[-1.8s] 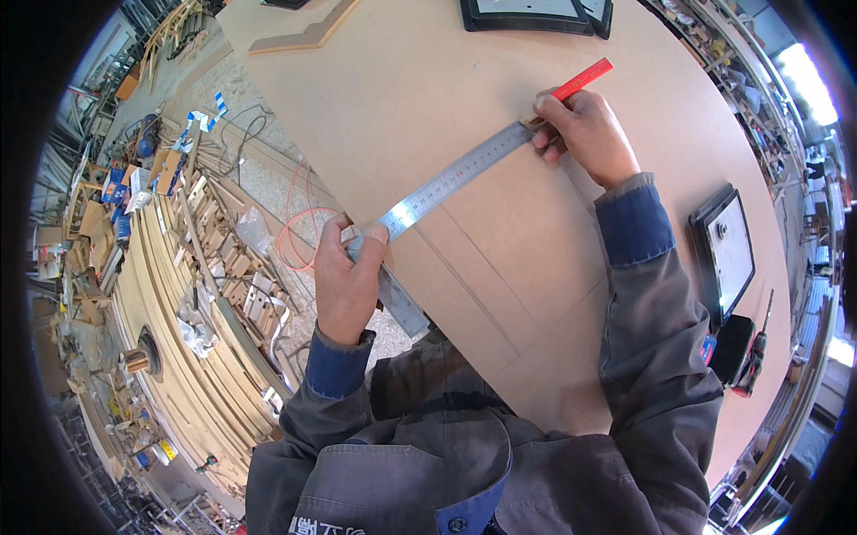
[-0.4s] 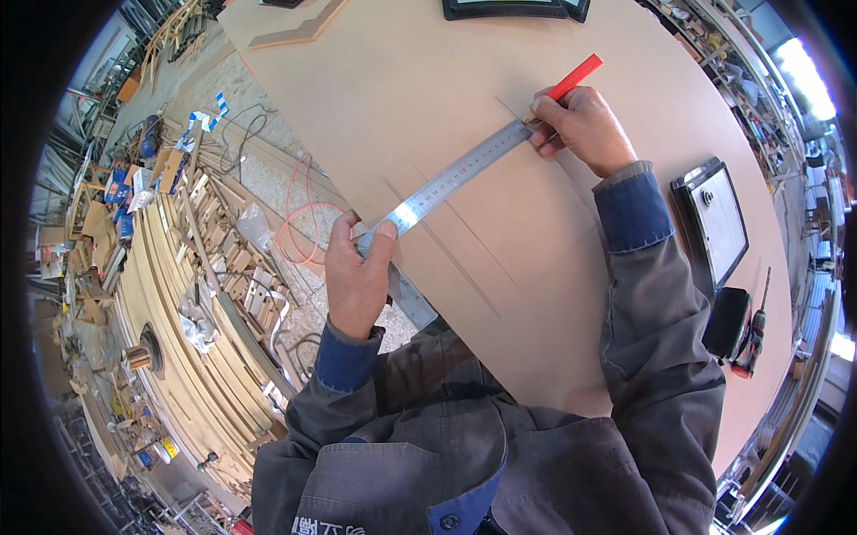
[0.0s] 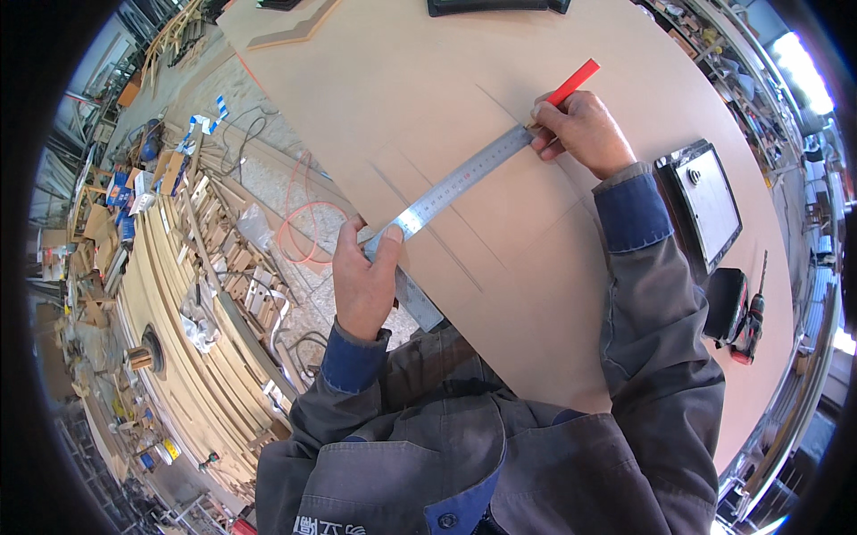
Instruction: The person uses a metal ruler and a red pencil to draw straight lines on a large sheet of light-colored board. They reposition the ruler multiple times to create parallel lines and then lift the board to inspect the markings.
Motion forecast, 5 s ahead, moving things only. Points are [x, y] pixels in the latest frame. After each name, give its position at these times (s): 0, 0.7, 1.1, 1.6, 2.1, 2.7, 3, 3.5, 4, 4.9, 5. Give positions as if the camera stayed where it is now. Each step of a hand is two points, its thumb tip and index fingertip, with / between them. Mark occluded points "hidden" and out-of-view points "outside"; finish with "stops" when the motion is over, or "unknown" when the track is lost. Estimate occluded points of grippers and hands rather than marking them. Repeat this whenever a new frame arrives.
metal try square ruler: [437, 198] [482, 251] [487, 261] [436, 261] [446, 158] [453, 161] stops
red carpenter pencil: [566, 88] [618, 143] [630, 161] [644, 173] [647, 221] [646, 260] stops
left hand: [394, 230]/[377, 218] [442, 283]/[418, 265] [449, 291]/[426, 274] [372, 280]/[360, 268] [398, 123]/[399, 87] [391, 132]/[395, 105] [391, 133]/[396, 106] unknown
right hand: [538, 108]/[537, 126] [588, 162]/[586, 183] [600, 171]/[593, 187] [612, 170]/[598, 186] [621, 203]/[603, 214] [634, 235]/[616, 237] stops

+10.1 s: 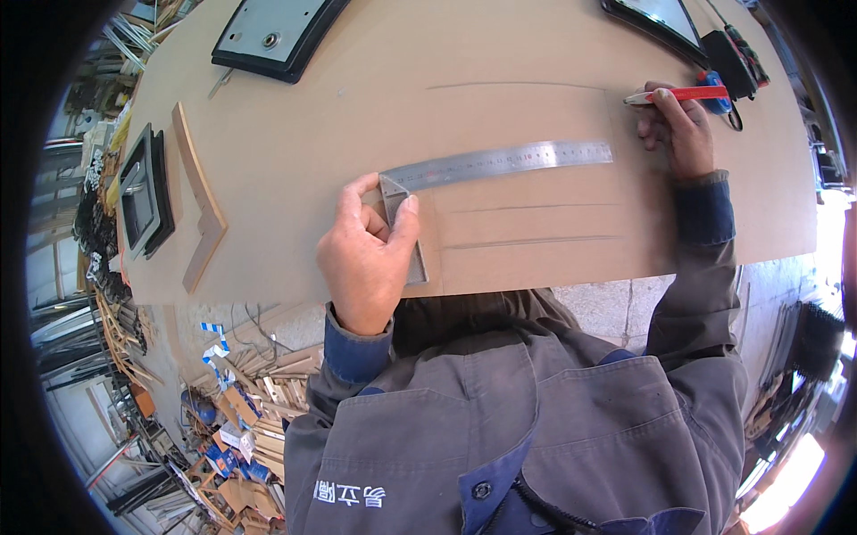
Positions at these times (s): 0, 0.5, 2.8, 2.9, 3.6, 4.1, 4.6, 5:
metal try square ruler: [475, 163] [444, 135] stops
left hand: [407, 205]/[376, 184] [388, 195]/[353, 171] [387, 193]/[360, 176] stops

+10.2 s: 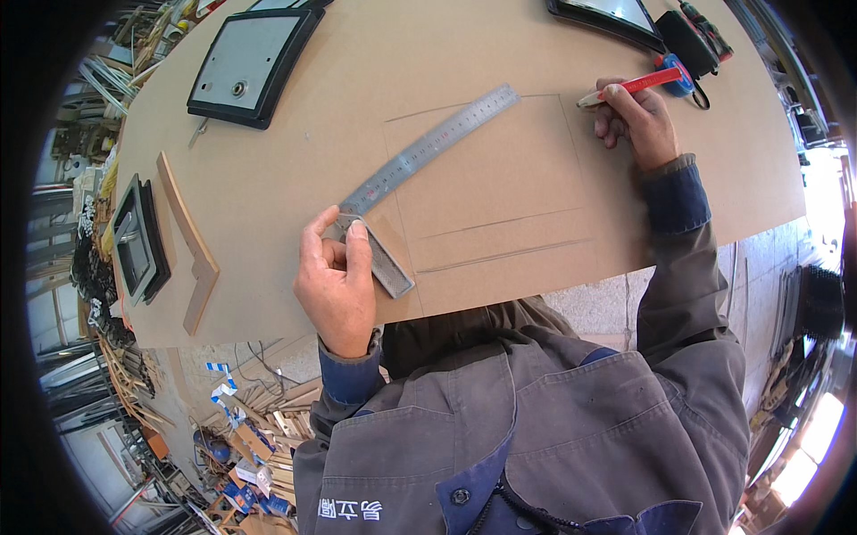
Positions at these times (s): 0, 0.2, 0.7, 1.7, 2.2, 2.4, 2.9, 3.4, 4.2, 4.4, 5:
right hand: [608, 83]/[593, 91] [609, 85]/[593, 90] [610, 83]/[593, 90] [610, 83]/[595, 88] [608, 84]/[594, 88] [608, 84]/[593, 89] [608, 84]/[593, 88] [608, 84]/[592, 90] [608, 82]/[593, 86] [609, 83]/[595, 90] [627, 86]/[612, 84]

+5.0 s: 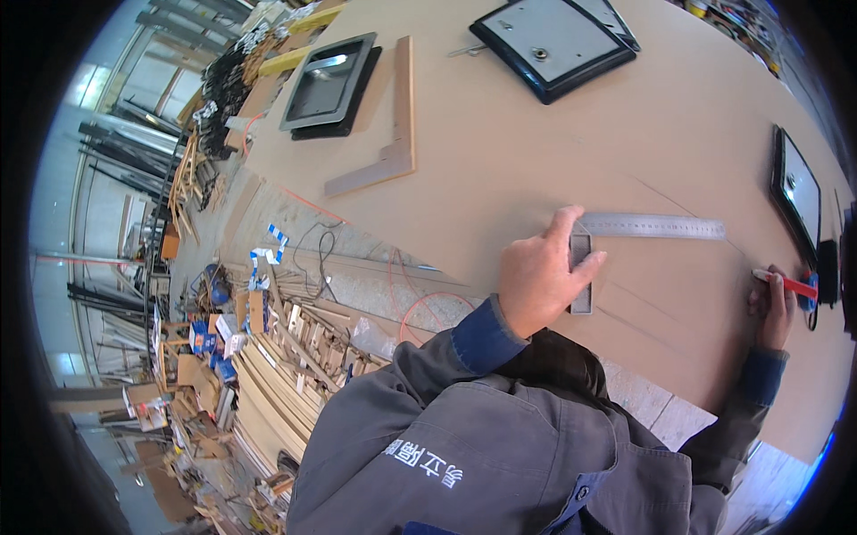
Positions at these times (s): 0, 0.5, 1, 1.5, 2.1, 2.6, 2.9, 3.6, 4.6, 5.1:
metal try square ruler: [633, 225] [549, 181] [525, 213] [523, 298] [486, 372] [427, 415] [393, 403] [435, 401] [409, 408] [396, 411]
red carpenter pencil: [787, 282] [793, 270] [790, 253] [778, 244] [739, 261] [739, 261] hidden hidden hidden hidden
long grey strip: hidden hidden [400, 443] [400, 443] [400, 443] [400, 443] [400, 443] [400, 443] [386, 424] [354, 457]
left hand: [597, 255]/[578, 212] [528, 220]/[501, 200] [512, 254]/[474, 246] [510, 341]/[473, 309] [475, 422]/[480, 401] [434, 450]/[437, 438] [406, 443]/[415, 439] [420, 457]/[426, 461] [397, 422]/[390, 426] [364, 456]/[357, 456]
right hand: [777, 276]/[769, 266] [782, 265]/[773, 253] [772, 247]/[762, 234] [767, 245]/[766, 220] [687, 291]/[672, 266] [426, 387]/[428, 375] [379, 382]/[379, 381] [437, 402]/[442, 403] [435, 395]/[443, 400] [398, 415]/[402, 416]

